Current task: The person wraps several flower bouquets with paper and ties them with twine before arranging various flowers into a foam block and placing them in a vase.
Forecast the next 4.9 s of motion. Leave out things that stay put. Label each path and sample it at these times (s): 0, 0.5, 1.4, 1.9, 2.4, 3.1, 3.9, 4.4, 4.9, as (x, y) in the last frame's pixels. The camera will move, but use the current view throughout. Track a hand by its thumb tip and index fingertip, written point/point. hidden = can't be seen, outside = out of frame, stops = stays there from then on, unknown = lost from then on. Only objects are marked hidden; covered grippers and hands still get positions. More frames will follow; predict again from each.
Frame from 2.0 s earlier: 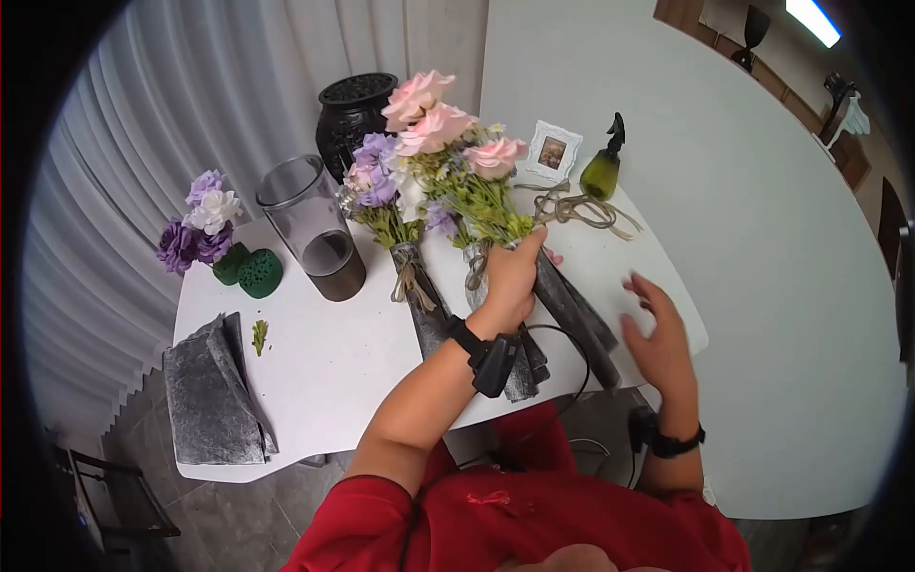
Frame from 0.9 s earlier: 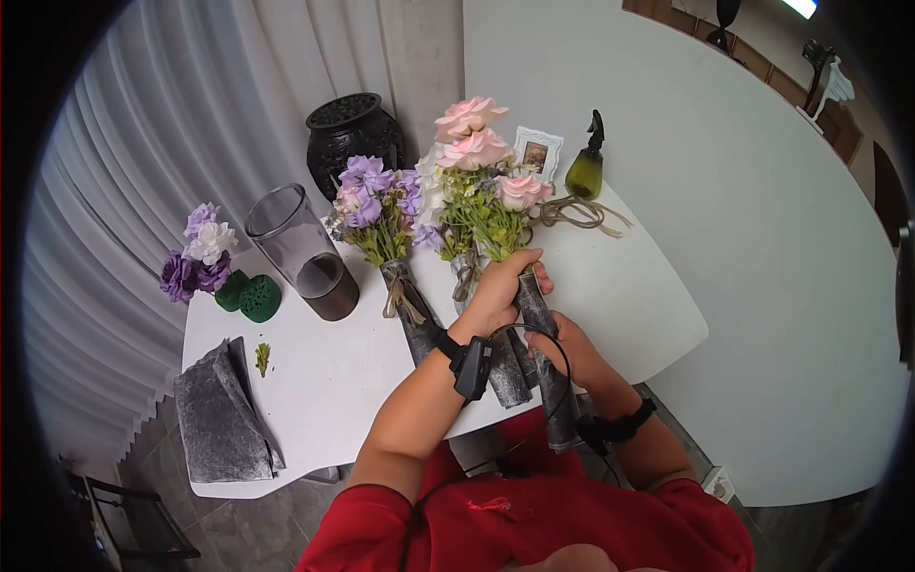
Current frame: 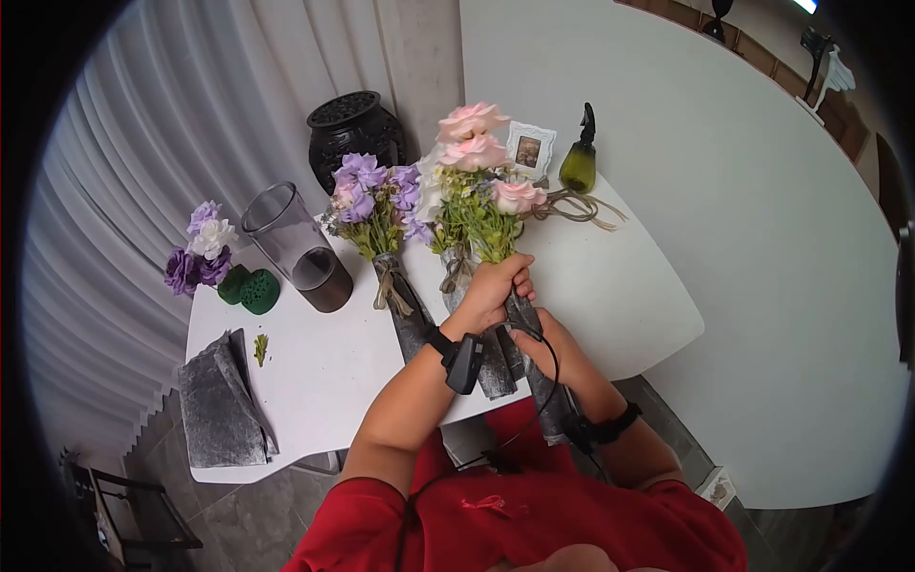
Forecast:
pink and white rose bouquet in grey wrap: (496, 253) (522, 167) (526, 156) (528, 237) (530, 266) (537, 277) (535, 281) (519, 291) (516, 293)
length of jute twine: (575, 207) (575, 207) (575, 207) (575, 207) (575, 207) (575, 207) (575, 207) (577, 205) (578, 168)
left hand: (530, 256)/(520, 273) (539, 153)/(550, 162) (554, 159)/(555, 178) (551, 234)/(547, 248) (545, 263)/(546, 276) (528, 264)/(503, 264) (542, 324)/(556, 305) (543, 326)/(540, 321) (547, 321)/(543, 317)
right hand: (514, 333)/(522, 321) (512, 269)/(517, 247) (534, 273)/(535, 264) (595, 404)/(587, 391) (545, 308)/(542, 290) (536, 298)/(536, 292) (565, 285)/(561, 284) (588, 212)/(588, 208) (590, 111)/(594, 115)

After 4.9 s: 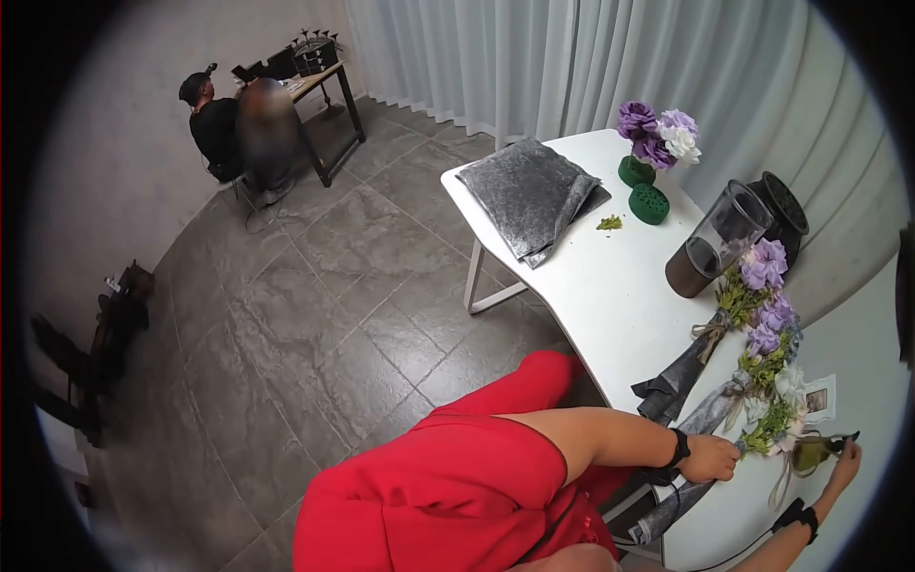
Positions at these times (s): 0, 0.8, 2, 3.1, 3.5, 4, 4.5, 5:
pink and white rose bouquet in grey wrap: (741, 448) (741, 453) (749, 454) (761, 460) stops
length of jute twine: (808, 450) hidden (830, 487) (847, 468) (853, 457) (870, 444) hidden (833, 511)
left hand: (711, 480)/(714, 476) (713, 476)/(721, 475) (740, 473)/(740, 469) unknown

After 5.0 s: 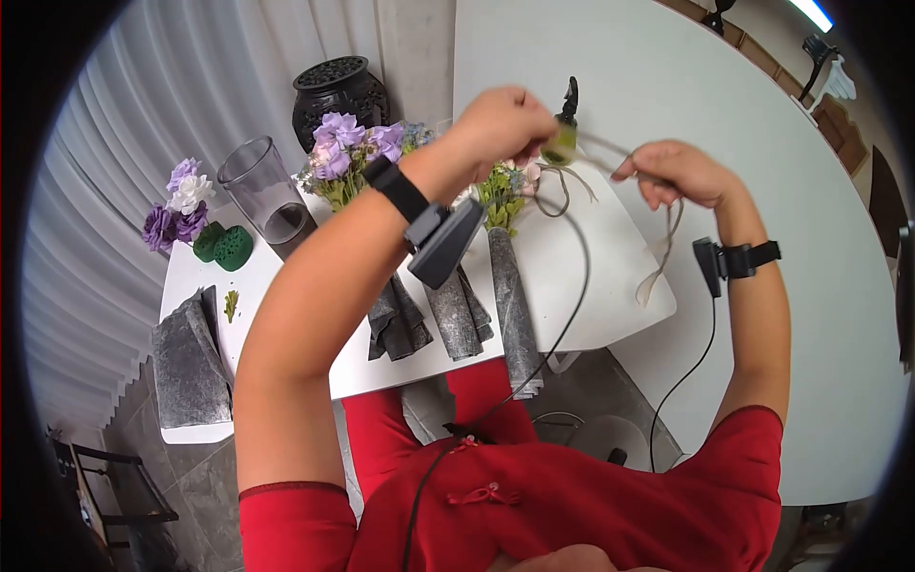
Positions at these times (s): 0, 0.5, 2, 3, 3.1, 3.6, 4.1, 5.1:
length of jute twine: (622, 154) (586, 175) (546, 255) (567, 285) (570, 287) (562, 285) (537, 253) (492, 249)
left hand: (557, 128)/(547, 128) (526, 166)/(517, 163) (532, 257)/(532, 252) (516, 240)/(509, 253) (517, 230)/(515, 238) (521, 236)/(515, 245) (517, 252)/(502, 260) (465, 221)/(472, 223)
right hand: (634, 153)/(622, 178) (608, 173)/(599, 190) (543, 261)/(536, 254) (525, 255)/(522, 261) (524, 256)/(521, 261) (515, 253)/(506, 254) (550, 253)/(547, 249) (506, 262)/(500, 247)

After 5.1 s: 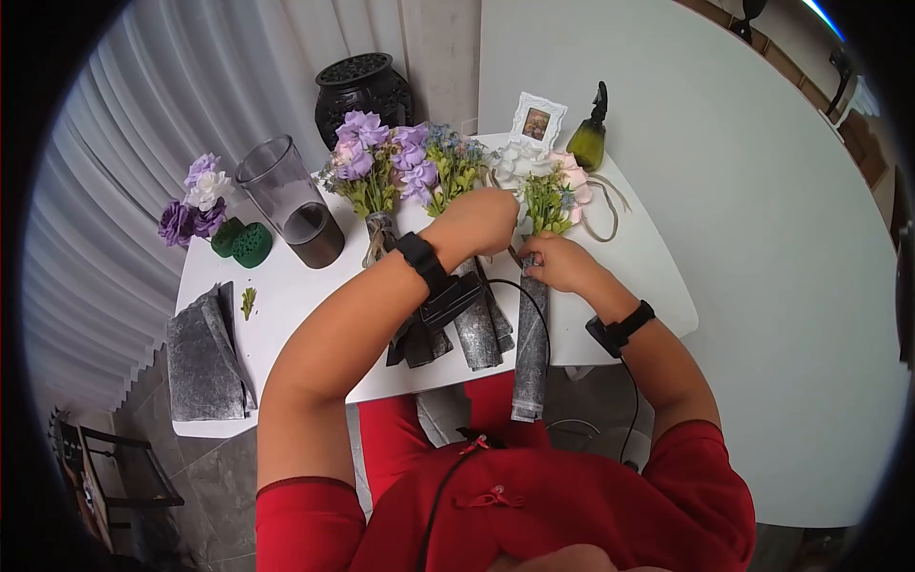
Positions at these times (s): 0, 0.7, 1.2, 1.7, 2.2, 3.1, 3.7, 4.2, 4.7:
length of jute twine: (518, 259) (529, 259) (534, 250) (551, 258) (558, 258) (546, 255) (537, 277) stops
left hand: (490, 230)/(498, 232) (516, 270)/(528, 243) (526, 261)/(524, 252) (544, 254)/(544, 258) (550, 264)/(544, 263) (548, 264)/(543, 264) (532, 268)/(541, 261) stops
right hand: (530, 273)/(525, 256) (526, 259)/(526, 257) (531, 270)/(529, 244) (551, 275)/(536, 247) (551, 236)/(515, 215) (547, 287)/(546, 289) (545, 255)/(534, 248) (547, 254)/(537, 255) (551, 269)/(556, 259)

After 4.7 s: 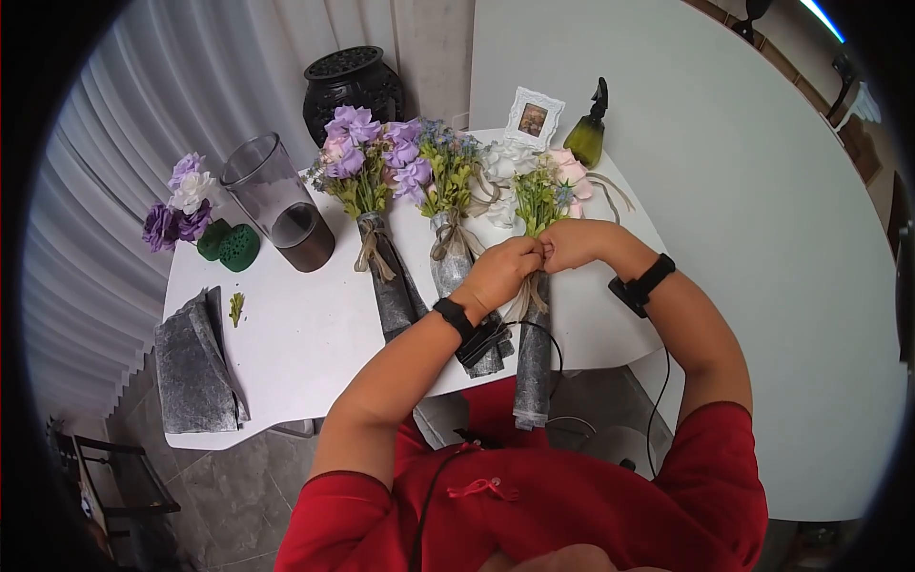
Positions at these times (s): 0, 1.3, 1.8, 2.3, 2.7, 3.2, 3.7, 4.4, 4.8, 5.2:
length of jute twine: (535, 283) (548, 256) (541, 263) (535, 263) (532, 261) (530, 261) (531, 263) (536, 256) (536, 276) (538, 279)
left hand: (533, 271)/(539, 266) (535, 265)/(531, 261) (521, 267)/(516, 266) (530, 278)/(530, 275) (530, 281)/(534, 264) (529, 252)/(530, 261) (539, 267)/(541, 262) (533, 253)/(529, 265) (532, 273)/(531, 267) (527, 272)/(526, 266)
right hand: (551, 271)/(556, 262) (574, 237)/(565, 238) (568, 258)/(566, 266) (538, 268)/(554, 270) (533, 264)/(536, 262) (542, 277)/(553, 270) (524, 256)/(517, 248) (548, 255)/(552, 251) (545, 284)/(546, 284) (539, 263)/(535, 262)

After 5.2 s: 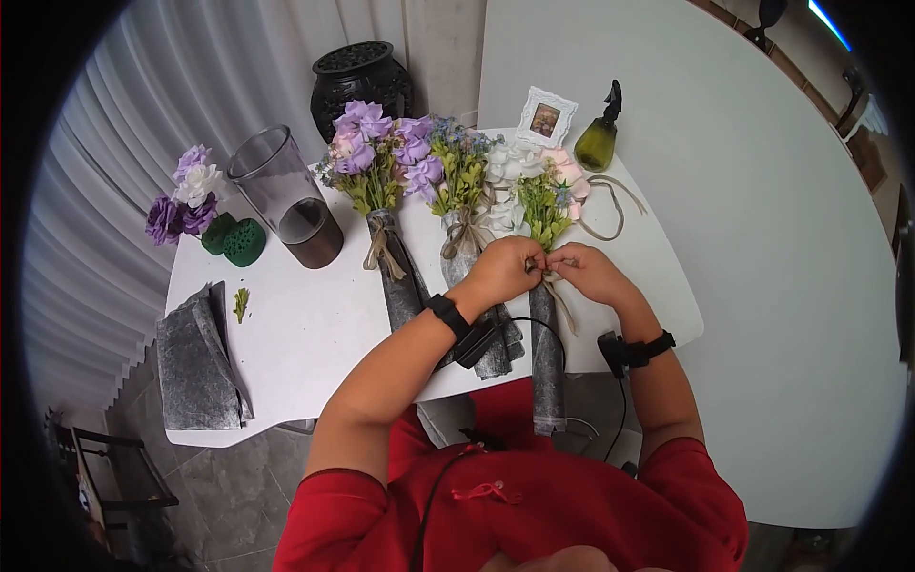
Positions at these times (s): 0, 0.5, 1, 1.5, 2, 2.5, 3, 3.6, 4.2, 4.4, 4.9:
pink and white rose bouquet in grey wrap: (543, 262) (543, 262) (543, 262) (543, 262) (543, 262) (553, 250) (572, 205) (485, 178) (454, 171) (457, 171) (445, 173)
length of jute twine: (550, 282) (545, 281) (543, 281) (543, 276) (544, 275) (555, 266) (560, 234) (485, 226) (475, 223) stops
length of jute twine: (606, 204) (606, 204) (606, 204) (606, 204) (606, 204) (606, 204) (606, 204) (588, 193) (593, 187) (588, 187) (598, 179)
left hand: (539, 274)/(539, 268) (537, 266)/(533, 262) (537, 265)/(533, 261) (539, 264)/(534, 258) (531, 272)/(527, 266) (544, 264)/(539, 264) (544, 276)/(535, 234) (503, 273)/(485, 236) (498, 272)/(477, 231) (497, 272)/(476, 231) (493, 265)/(478, 229)
right hand: (552, 266)/(547, 264) (549, 264)/(547, 263) (545, 261)/(540, 258) (551, 258)/(552, 248) (567, 262)/(571, 257) (540, 287)/(551, 284) (544, 250)/(560, 229) (523, 206)/(534, 191) (629, 184)/(635, 182) (610, 188)/(618, 174) (557, 206)/(561, 194)

